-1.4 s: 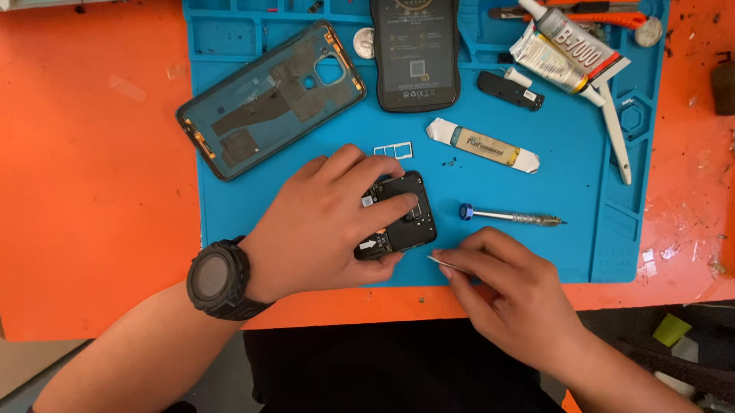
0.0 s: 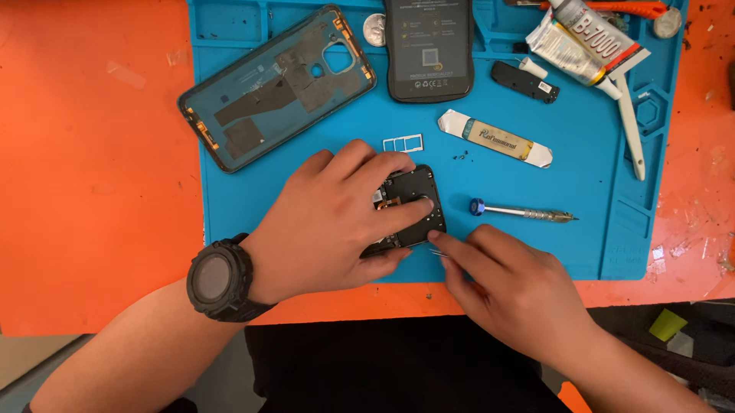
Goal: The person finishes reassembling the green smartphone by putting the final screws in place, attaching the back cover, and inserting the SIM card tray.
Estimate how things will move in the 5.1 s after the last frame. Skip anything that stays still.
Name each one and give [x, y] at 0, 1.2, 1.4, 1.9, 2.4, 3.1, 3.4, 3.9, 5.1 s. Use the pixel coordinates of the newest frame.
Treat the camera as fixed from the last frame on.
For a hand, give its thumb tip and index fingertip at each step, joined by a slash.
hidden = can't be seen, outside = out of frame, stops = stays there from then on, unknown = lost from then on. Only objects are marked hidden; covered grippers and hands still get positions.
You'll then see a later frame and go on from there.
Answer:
silver tweezers: [459, 263] [511, 171] [525, 167] [519, 167] stops
blue-capped precision screwdriver: [523, 212] [523, 212] [523, 212] [541, 209] [571, 145] [540, 172] [583, 177] [559, 192] [485, 242]
left hand: [408, 258]/[423, 213] [408, 266]/[434, 223] [413, 278]/[438, 257] [426, 277]/[435, 256] [438, 235]/[429, 195] [428, 214]/[435, 195] [420, 214]/[429, 192] [426, 227]/[432, 210] [409, 272]/[421, 199]
right hand: [448, 268]/[435, 243] [503, 199]/[489, 183] [509, 225]/[515, 193] [535, 236]/[524, 206] [525, 175]/[636, 106] [487, 204]/[605, 155] [533, 193]/[692, 165] [507, 214]/[652, 180] [466, 266]/[513, 244]

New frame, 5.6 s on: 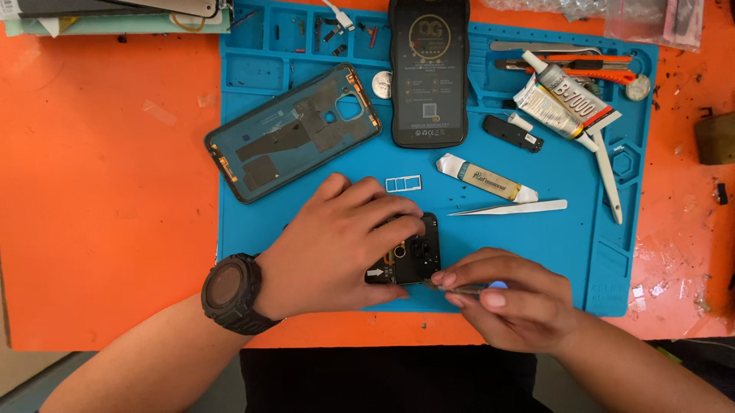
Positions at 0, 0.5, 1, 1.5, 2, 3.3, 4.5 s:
blue-capped precision screwdriver: [465, 288] [467, 279] [466, 272] [464, 277] [446, 315] [466, 290] [529, 275]
left hand: [406, 300]/[418, 234] [405, 299]/[415, 237] [405, 302]/[414, 238] [406, 301]/[415, 237] [405, 297]/[415, 239] [416, 308]/[418, 237] [430, 280]/[439, 275]
right hand: [454, 305]/[483, 298] [456, 299]/[494, 274] [459, 292]/[493, 265] [456, 298]/[491, 275] [444, 359]/[452, 315] [442, 310]/[478, 303] [494, 283]/[625, 287]

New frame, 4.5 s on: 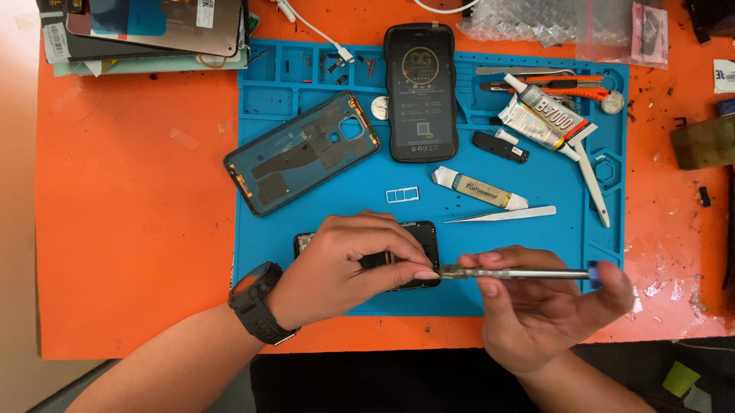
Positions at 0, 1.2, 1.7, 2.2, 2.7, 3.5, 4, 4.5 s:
opened black smartphone body: [366, 257] [365, 258] [364, 259] [365, 257] [365, 257] [382, 261] [400, 280] [396, 269]
blue-capped precision screwdriver: [517, 273] [457, 292] [440, 299] [433, 300] [429, 310] [500, 251] stops
small black speaker cover: [500, 147] [500, 147] [500, 147] [500, 147] [500, 147] [500, 147] [500, 147] [537, 174]
left hand: [426, 279]/[435, 274] [403, 309]/[421, 238] [400, 295]/[420, 241] [402, 298]/[418, 239] [411, 293]/[421, 242] [441, 335]/[463, 281] [393, 209]/[375, 171] [364, 297]/[379, 209]
right hand: [488, 283]/[600, 278] [435, 305]/[492, 295] [424, 312]/[453, 306] [423, 313]/[440, 319] [420, 330]/[410, 299] [524, 236]/[529, 207] [517, 167]/[517, 135] [535, 190]/[527, 193]

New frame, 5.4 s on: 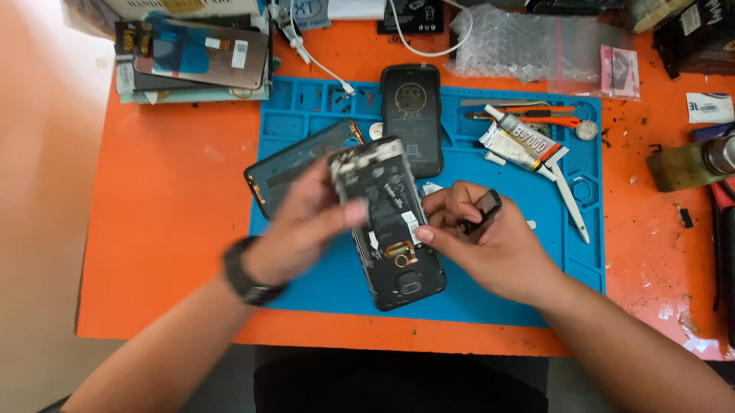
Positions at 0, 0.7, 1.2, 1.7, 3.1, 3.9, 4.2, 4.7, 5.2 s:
opened black smartphone body: [387, 224] [379, 212] [390, 221] [396, 227] [362, 259] [359, 270] [360, 270] [359, 261] [359, 261]
blue-capped precision screwdriver: [484, 262] [484, 262] [484, 262] [484, 262] [484, 262] [491, 224] [522, 201] [468, 196] [472, 188]
small black speaker cover: [481, 212] [497, 187] [439, 184] [416, 189] [413, 268] stops
left hand: [363, 218]/[377, 172] [385, 185]/[391, 159] [404, 204]/[411, 175] [405, 208]/[424, 183] [404, 314]/[414, 249] [398, 316]/[417, 255] [396, 315]/[415, 255] [406, 220]/[413, 201] [419, 235]/[411, 203]
right hand: [427, 235]/[470, 231] [501, 178]/[480, 181] [458, 203]/[460, 189] [440, 203]/[448, 191] [495, 257]/[492, 225] [476, 236]/[499, 224] [514, 200]/[535, 197] [453, 204]/[513, 175] [468, 201]/[519, 165]

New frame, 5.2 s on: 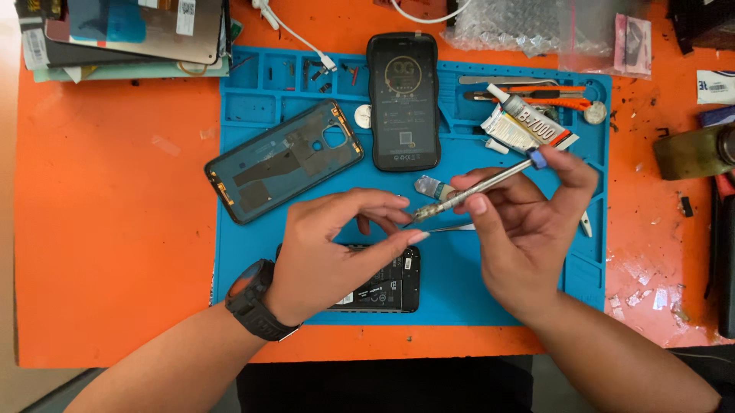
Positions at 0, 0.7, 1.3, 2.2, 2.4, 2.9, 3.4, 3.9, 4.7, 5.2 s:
blue-capped precision screwdriver: [477, 188] [503, 194] [501, 211] [474, 243] [456, 244] [447, 243] [436, 256] [429, 252] [462, 237] [470, 245]
left hand: [419, 249]/[408, 210] [413, 245]/[417, 229] [415, 245]/[421, 234] [386, 320]/[398, 270] [392, 315]/[405, 271] [393, 318]/[402, 272] [392, 323]/[405, 270] [393, 324]/[401, 271] [414, 286]/[415, 261] [416, 269]/[427, 265]
right hand: [473, 204]/[537, 165] [504, 203]/[583, 176] [497, 222]/[584, 199] [456, 263]/[519, 243] [443, 268]/[490, 247] [435, 269]/[472, 240] [433, 281]/[456, 264] [424, 271]/[444, 260] [435, 268]/[507, 223] [437, 274]/[518, 237]

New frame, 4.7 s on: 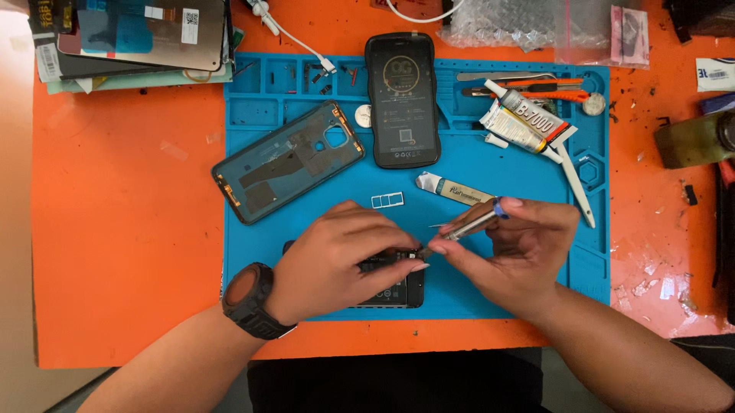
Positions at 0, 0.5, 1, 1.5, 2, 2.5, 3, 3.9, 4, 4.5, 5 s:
blue-capped precision screwdriver: [465, 229] [473, 237] [486, 239] [492, 241] [511, 253] [517, 259] [510, 271] [455, 274] [453, 274] [440, 288] [441, 272]
left hand: [420, 279]/[419, 254] [420, 261]/[431, 258] [425, 280]/[434, 262] [422, 280]/[431, 268] [422, 273]/[432, 261] [422, 263]/[429, 255] [429, 322]/[429, 254] [398, 337]/[399, 298] stops
right hand: [440, 261]/[508, 213] [442, 267]/[518, 226] [450, 260]/[542, 233] [454, 261]/[552, 238] [481, 264]/[588, 251] [484, 267]/[549, 238] [482, 279]/[501, 260] [435, 286]/[494, 273] [434, 285]/[491, 280] [433, 301]/[450, 301] [430, 292]/[468, 285]

